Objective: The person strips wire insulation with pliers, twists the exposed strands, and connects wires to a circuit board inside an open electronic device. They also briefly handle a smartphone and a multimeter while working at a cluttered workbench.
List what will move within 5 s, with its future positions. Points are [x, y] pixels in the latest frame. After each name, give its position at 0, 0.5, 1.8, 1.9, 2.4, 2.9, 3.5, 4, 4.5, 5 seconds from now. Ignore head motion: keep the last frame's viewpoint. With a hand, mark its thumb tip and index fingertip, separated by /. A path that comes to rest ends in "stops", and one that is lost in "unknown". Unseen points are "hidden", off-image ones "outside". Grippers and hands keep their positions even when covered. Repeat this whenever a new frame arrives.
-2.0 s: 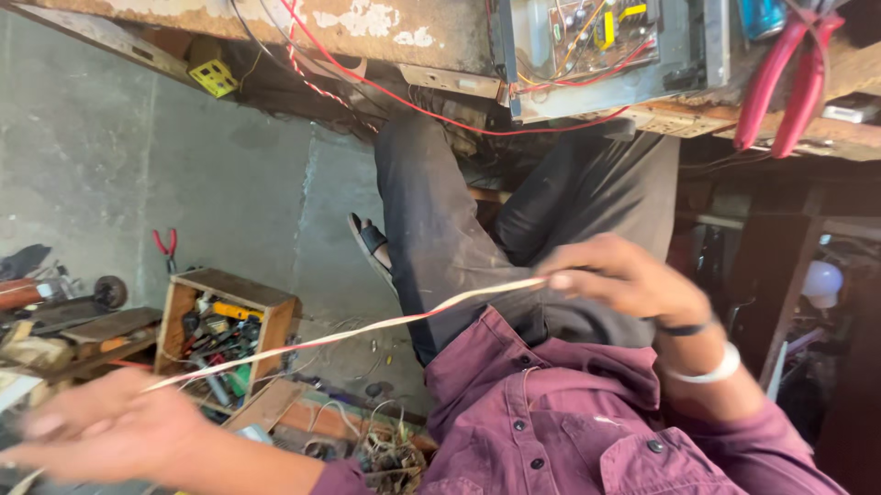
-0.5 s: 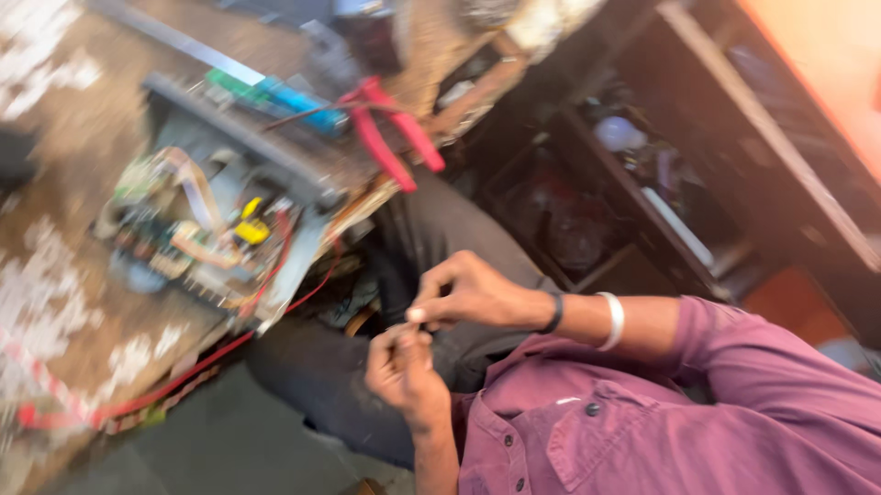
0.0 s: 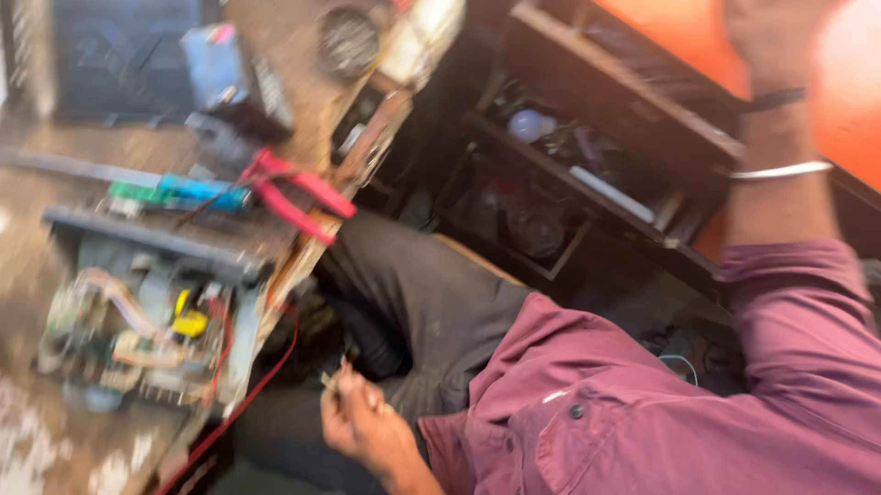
white and red twisted wire: [333, 380] [361, 347] outside outside outside outside outside [351, 421] [390, 366] [392, 494]
small red-handled wire cutters: hidden hidden [447, 318] [446, 316] [444, 319] [454, 328] [457, 337] hidden hidden hidden
left hand: [347, 378]/[351, 370] [368, 351]/[373, 353] [368, 385]/[362, 383] [369, 387]/[362, 385] [372, 381]/[362, 384] [371, 394]/[382, 395] [342, 390]/[381, 415] [336, 393]/[373, 419] [391, 341]/[400, 372] [406, 363]/[412, 365]

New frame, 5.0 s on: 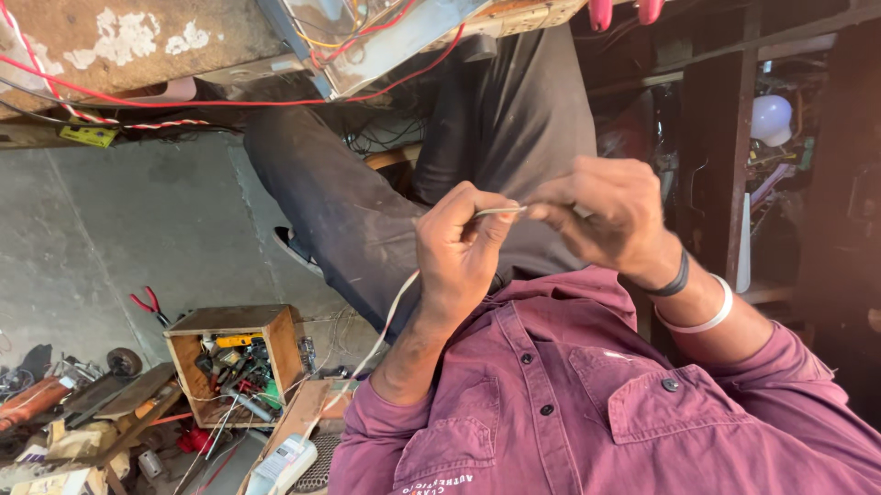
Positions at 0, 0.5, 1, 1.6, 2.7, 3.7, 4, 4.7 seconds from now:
white and red twisted wire: [399, 296] [399, 292] [490, 184] [487, 179] [495, 172] [491, 172] [524, 192] [556, 192]
left hand: [517, 206]/[508, 211] [517, 199]/[517, 206] [504, 185]/[499, 196] [479, 178]/[478, 194] [502, 172]/[501, 191] [499, 180]/[496, 197] [522, 196]/[515, 211] [564, 198]/[552, 216]
right hand: [527, 210]/[540, 199] [571, 185]/[537, 195] [517, 166]/[525, 175] [512, 161]/[527, 171] [530, 142]/[544, 153] [515, 155]/[527, 172] [608, 189]/[560, 131] [592, 198]/[606, 173]

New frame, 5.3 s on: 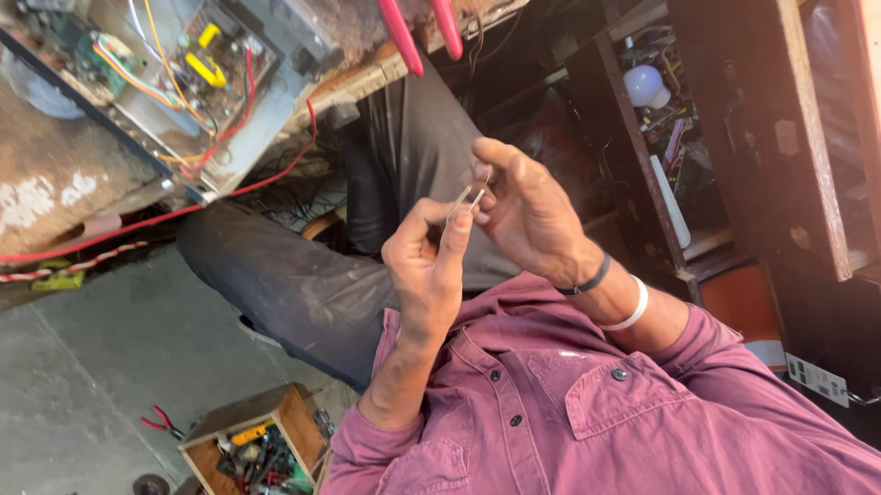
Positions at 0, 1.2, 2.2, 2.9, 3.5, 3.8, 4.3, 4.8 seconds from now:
white and red twisted wire: [465, 203] [412, 176] [403, 193] [408, 195] [422, 221] [412, 214] [421, 189] [434, 194]
left hand: [467, 213]/[470, 214] [418, 191]/[431, 184] [392, 192]/[397, 181] [408, 206]/[413, 200] [422, 221]/[428, 231] [412, 211]/[422, 213] [414, 192]/[416, 190] [434, 193]/[433, 190]
right hand: [520, 170]/[486, 166] [451, 182]/[452, 190] [426, 173]/[426, 179] [431, 203]/[424, 191] [412, 188]/[415, 182] outside [524, 40]/[515, 17] outside

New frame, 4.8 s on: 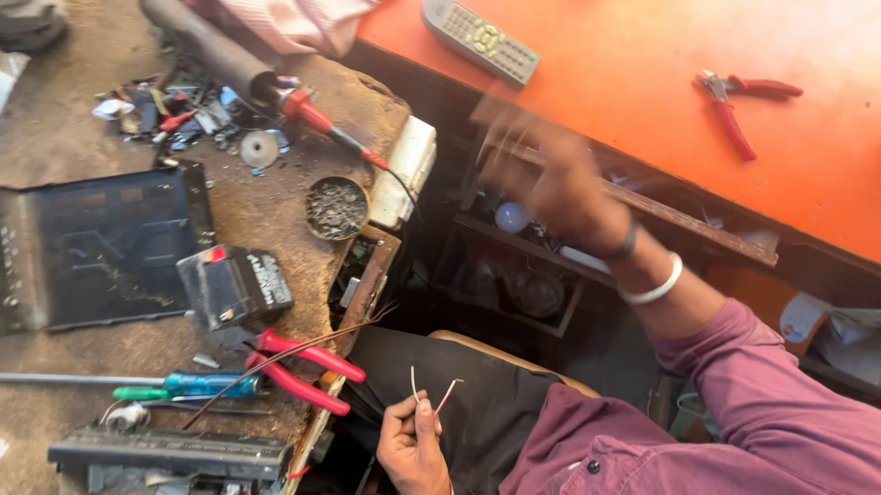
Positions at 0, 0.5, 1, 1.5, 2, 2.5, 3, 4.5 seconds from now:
white and red twisted wire: [427, 403] [422, 395] [440, 388] [430, 432] [438, 465] [437, 444] [436, 438] [452, 453]
small red-handled wire cutters: [736, 103] [736, 103] [736, 103] [736, 103] [736, 103] [736, 103] [714, 74] [447, 415]
left hand: [425, 404]/[424, 398] [421, 393]/[421, 387] [438, 390]/[436, 384] [428, 440]/[431, 438] [429, 460]/[431, 460] [435, 440]/[435, 434] [437, 436]/[435, 430] [426, 443]/[434, 438]
right hand: [501, 175]/[507, 147] [564, 48]/outside [541, 68]/[585, 13] [489, 265]/[467, 225] [410, 439]/[413, 427] [694, 159]/[804, 41] [692, 98]/[713, 67] [447, 424]/[408, 416]

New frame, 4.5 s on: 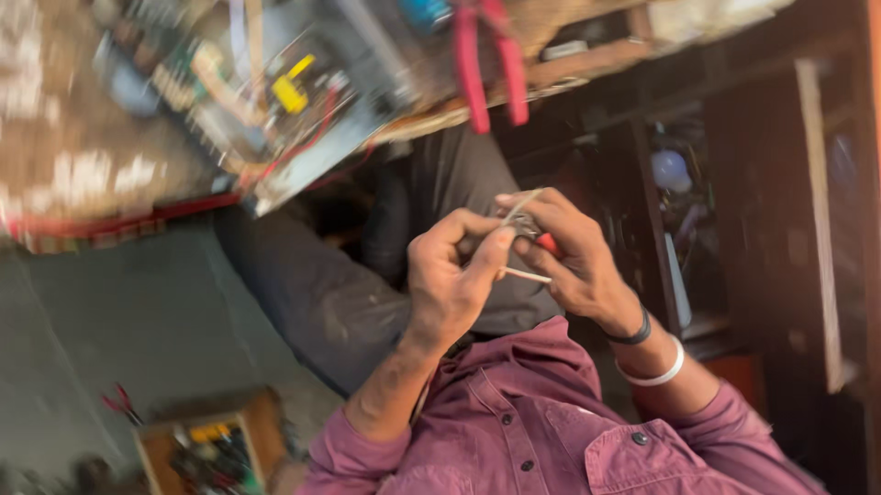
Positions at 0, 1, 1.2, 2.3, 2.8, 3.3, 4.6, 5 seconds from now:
white and red twisted wire: [512, 261] [491, 278] [490, 272] [481, 286] [447, 295] [488, 296] [270, 401] [279, 396]
small red-handled wire cutters: [537, 234] [520, 226] [523, 230] [527, 280] hidden hidden hidden hidden
left hand: [504, 234]/[507, 239] [490, 242]/[493, 242] [489, 238]/[488, 248] [472, 263]/[454, 295] [422, 271]/[411, 301] [483, 268]/[457, 295] [374, 301]/[377, 290] [383, 294]/[385, 287]
right hand: [519, 243]/[506, 203] [502, 230]/[486, 188] [502, 233]/[490, 204] [507, 282]/[517, 240] [699, 222]/[766, 162] unknown

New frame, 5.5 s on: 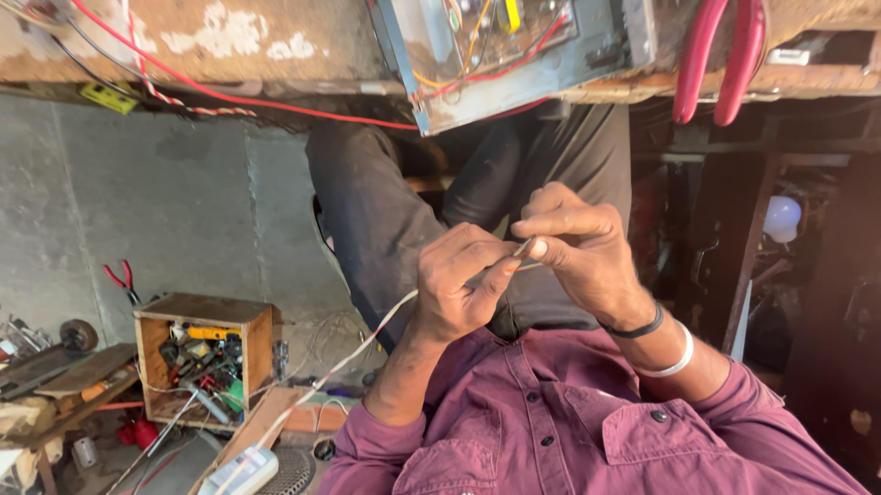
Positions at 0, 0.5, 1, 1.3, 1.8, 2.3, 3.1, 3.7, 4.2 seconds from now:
white and red twisted wire: [379, 327] [369, 331] [375, 321] [369, 334] [320, 368] [284, 341] [337, 295] [381, 294] [358, 340]
open metal device with circuit boards: [512, 49] [512, 49] [512, 49] [512, 49] [512, 49] outside outside outside [523, 3]
left hand: [518, 259]/[516, 250] [522, 240]/[520, 231] [517, 239]/[515, 224] [513, 240]/[517, 231] [367, 155]/[366, 147] [394, 57]/[400, 43] [452, 85]/[455, 69] [510, 80]/[516, 74] [517, 96]/[519, 87]
right hand: [530, 251]/[523, 230] [542, 227]/[544, 225] [542, 206]/[533, 203] [531, 209]/[532, 216] [466, 165]/[467, 111] [499, 116]/[501, 94] [610, 65]/[647, 40] [646, 47]/[686, 36] [562, 60]/[665, 14]

